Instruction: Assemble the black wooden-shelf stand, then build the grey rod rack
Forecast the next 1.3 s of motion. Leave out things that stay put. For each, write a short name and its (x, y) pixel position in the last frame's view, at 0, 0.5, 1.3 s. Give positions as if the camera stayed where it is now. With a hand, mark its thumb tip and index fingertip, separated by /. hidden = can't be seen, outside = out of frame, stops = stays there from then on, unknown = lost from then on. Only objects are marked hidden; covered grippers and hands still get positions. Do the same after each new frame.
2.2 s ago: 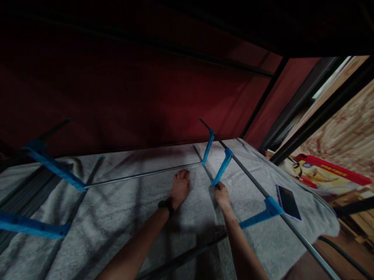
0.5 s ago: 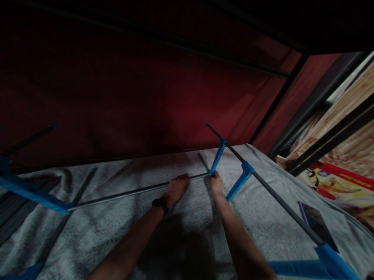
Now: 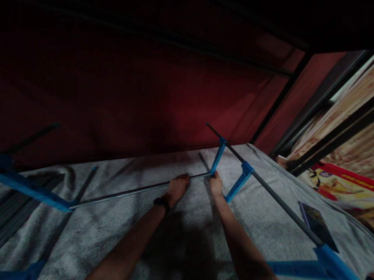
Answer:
grey rod rack frame with blue brackets: (142, 189) (145, 200) (145, 200)
left hand: (186, 183)/(189, 182) (184, 197)/(188, 188) outside
right hand: (212, 179)/(210, 171) (215, 214)/(214, 200) (228, 224)/(229, 210)

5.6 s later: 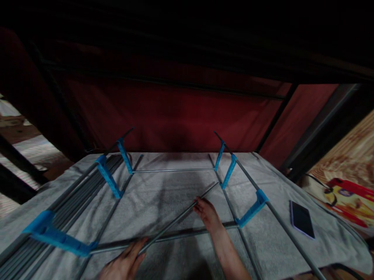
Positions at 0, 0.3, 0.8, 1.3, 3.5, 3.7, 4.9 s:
grey rod rack frame with blue brackets: (174, 170) (174, 170) (174, 170) (173, 173) (168, 183) stops
grey metal rod: (161, 233) (151, 230) (144, 228) (145, 233) (154, 239) (157, 232) (164, 186)
left hand: (138, 255)/(149, 241) (146, 236)/(152, 231) (139, 235)/(144, 233) (140, 239)/(145, 233) (143, 254)/(148, 243) (148, 244)/(151, 235) (184, 180)/(188, 179)
right hand: (199, 199)/(198, 199) (211, 200)/(210, 198) (220, 198)/(224, 196) (221, 186)/(223, 186) (226, 209)/(226, 207) (216, 186)/(216, 186) (215, 168)/(215, 169)

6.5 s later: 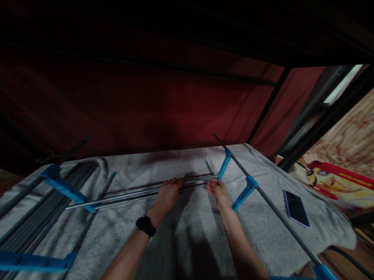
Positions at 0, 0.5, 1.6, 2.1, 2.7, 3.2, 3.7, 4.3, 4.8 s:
grey rod rack frame with blue brackets: (152, 197) (153, 195) (147, 202) (147, 202) (147, 202) (150, 199) (152, 196) (154, 196) (155, 194)
grey metal rod: (149, 191) (151, 186) (154, 192) (160, 191) (162, 191) (164, 191) (166, 190) (166, 189) (168, 187)
right hand: (211, 182)/(212, 180) (218, 183)/(221, 172) (162, 187)/(153, 183) (131, 198)/(123, 202) (123, 201)/(124, 200) (121, 202)/(115, 199) (122, 202)/(116, 199) (126, 198)/(123, 201) (129, 196)/(125, 201)

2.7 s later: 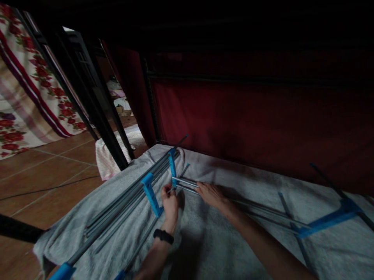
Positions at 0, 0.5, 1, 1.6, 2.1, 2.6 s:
grey rod rack frame with blue brackets: (227, 208) (228, 203) (229, 202) (230, 202) stops
left hand: (174, 189)/(174, 188) (167, 166)/(176, 174) (167, 166)/(174, 174) (171, 166)/(175, 174) stops

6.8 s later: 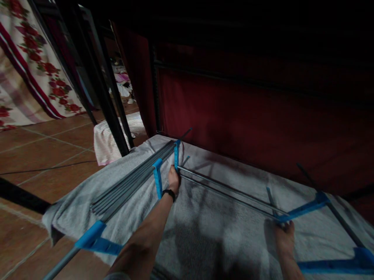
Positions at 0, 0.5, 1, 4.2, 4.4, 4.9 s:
grey rod rack frame with blue brackets: (223, 194) (229, 200) stops
grey metal rod: hidden hidden hidden (216, 189) (217, 189) (218, 206)
left hand: (173, 167)/(178, 169) (201, 192)/(204, 187) (227, 212)/(228, 213) (203, 188)/(196, 185) (208, 191)/(204, 187) (207, 200)/(206, 202)

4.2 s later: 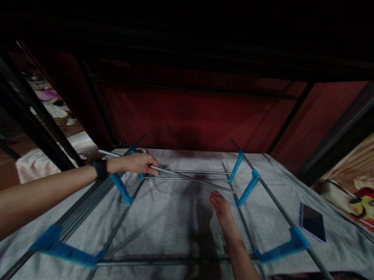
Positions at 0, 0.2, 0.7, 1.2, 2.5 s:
grey metal rod: (169, 172) (175, 174) (183, 189) (183, 200) (187, 206)
left hand: (157, 174)/(153, 175) (165, 176)/(163, 176) (171, 186)/(171, 189) (168, 198)/(172, 199) (180, 210)/(184, 205)
right hand: (217, 197)/(216, 194) (224, 199)/(224, 196) (227, 207)/(228, 206) (226, 208)/(227, 206) unknown

